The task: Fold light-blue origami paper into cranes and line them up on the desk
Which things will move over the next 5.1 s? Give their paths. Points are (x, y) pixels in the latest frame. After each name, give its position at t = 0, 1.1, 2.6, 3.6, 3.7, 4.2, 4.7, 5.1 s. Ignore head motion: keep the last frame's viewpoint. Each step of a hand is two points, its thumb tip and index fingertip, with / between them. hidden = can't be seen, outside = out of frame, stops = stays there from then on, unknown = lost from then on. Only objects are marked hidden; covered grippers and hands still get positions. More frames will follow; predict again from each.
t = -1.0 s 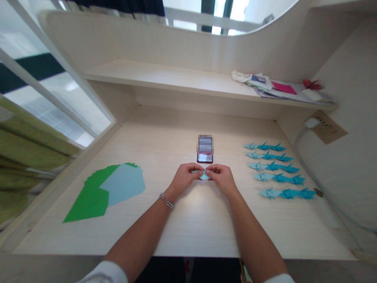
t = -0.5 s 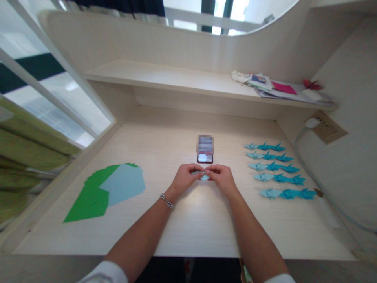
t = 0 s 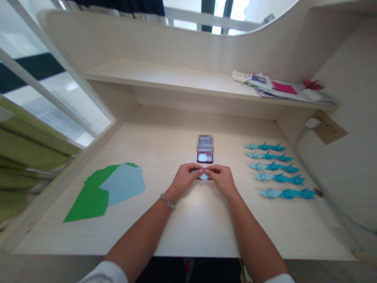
light-blue folded origami paper: (204, 176) (202, 174) (201, 168) (204, 174) stops
left hand: (205, 171)/(205, 171) (204, 171)/(201, 167) (200, 167)/(199, 163) (205, 172)/(205, 171) stops

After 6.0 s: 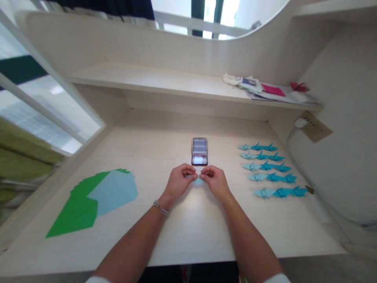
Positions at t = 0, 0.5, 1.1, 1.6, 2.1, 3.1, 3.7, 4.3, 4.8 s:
light-blue folded origami paper: (199, 180) (198, 179) (198, 179) (198, 171) (200, 169) (196, 173) (197, 174) (199, 179) (199, 179)

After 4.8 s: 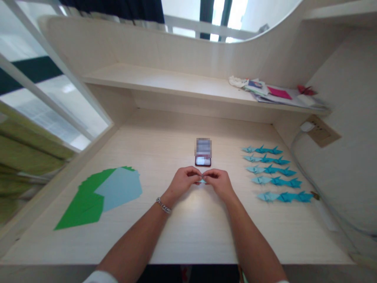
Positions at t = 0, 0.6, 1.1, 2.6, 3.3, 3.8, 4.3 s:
light-blue folded origami paper: (202, 180) (204, 180) (204, 181) (201, 180) (200, 171) (202, 173) (202, 180)
left hand: (202, 178)/(202, 177) (202, 180)/(203, 179) (202, 179)/(203, 177) (202, 178)/(199, 173) (199, 170)/(198, 167) (199, 173)/(199, 168) (202, 178)/(203, 176)
right hand: (204, 178)/(203, 176) (205, 177)/(203, 175) (204, 177)/(203, 175) (204, 177)/(207, 173) (205, 173)/(201, 168) (205, 173)/(204, 172) (203, 178)/(202, 175)

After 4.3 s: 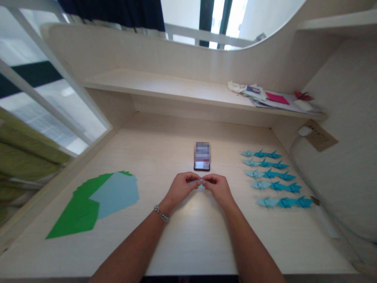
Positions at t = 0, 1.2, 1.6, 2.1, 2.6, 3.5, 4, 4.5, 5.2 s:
light-blue folded origami paper: (201, 185) (202, 185) (200, 187) (200, 187) (199, 186) (201, 171) stops
right hand: (202, 182)/(201, 180) (203, 182)/(201, 181) (203, 182)/(201, 184) (202, 183)/(202, 186) (202, 182)/(202, 186) (206, 176)/(207, 173) (206, 176)/(206, 174) stops

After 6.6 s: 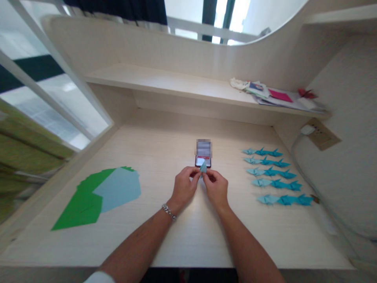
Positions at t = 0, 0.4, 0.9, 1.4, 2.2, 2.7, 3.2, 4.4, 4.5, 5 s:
light-blue folded origami paper: (203, 169) (204, 168) (208, 168) (206, 170) (203, 174) (202, 178) (203, 179) (204, 184) (204, 184) (204, 187)
left hand: (201, 174)/(202, 172) (201, 175)/(203, 171) (204, 177)/(208, 173) (204, 176)/(206, 173) (202, 174)/(203, 172) (204, 175)/(205, 171) (205, 176)/(206, 173) (208, 180)/(206, 182) (208, 181)/(206, 183) (208, 183)/(206, 186)

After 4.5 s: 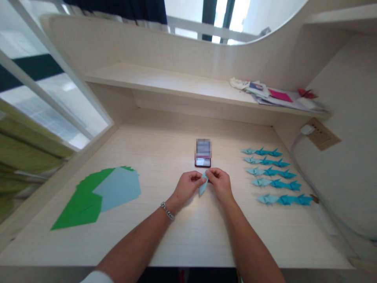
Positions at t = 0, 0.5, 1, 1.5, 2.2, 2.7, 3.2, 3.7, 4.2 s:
light-blue folded origami paper: (204, 184) (204, 187) (204, 187) (200, 176) (206, 174) stops
left hand: (207, 181)/(206, 182) (208, 182)/(206, 185) (208, 183)/(207, 186) (202, 175)/(202, 176) (204, 176)/(202, 176) (203, 175)/(201, 171) (202, 176)/(200, 170) (203, 175)/(202, 172) (203, 176)/(203, 173)
right hand: (207, 173)/(207, 172) (206, 175)/(207, 176) (208, 175)/(209, 172) (201, 178)/(202, 180) (209, 173)/(209, 171) (205, 175)/(208, 169) (206, 174)/(208, 170) (205, 175)/(206, 172) (205, 177)/(205, 173)

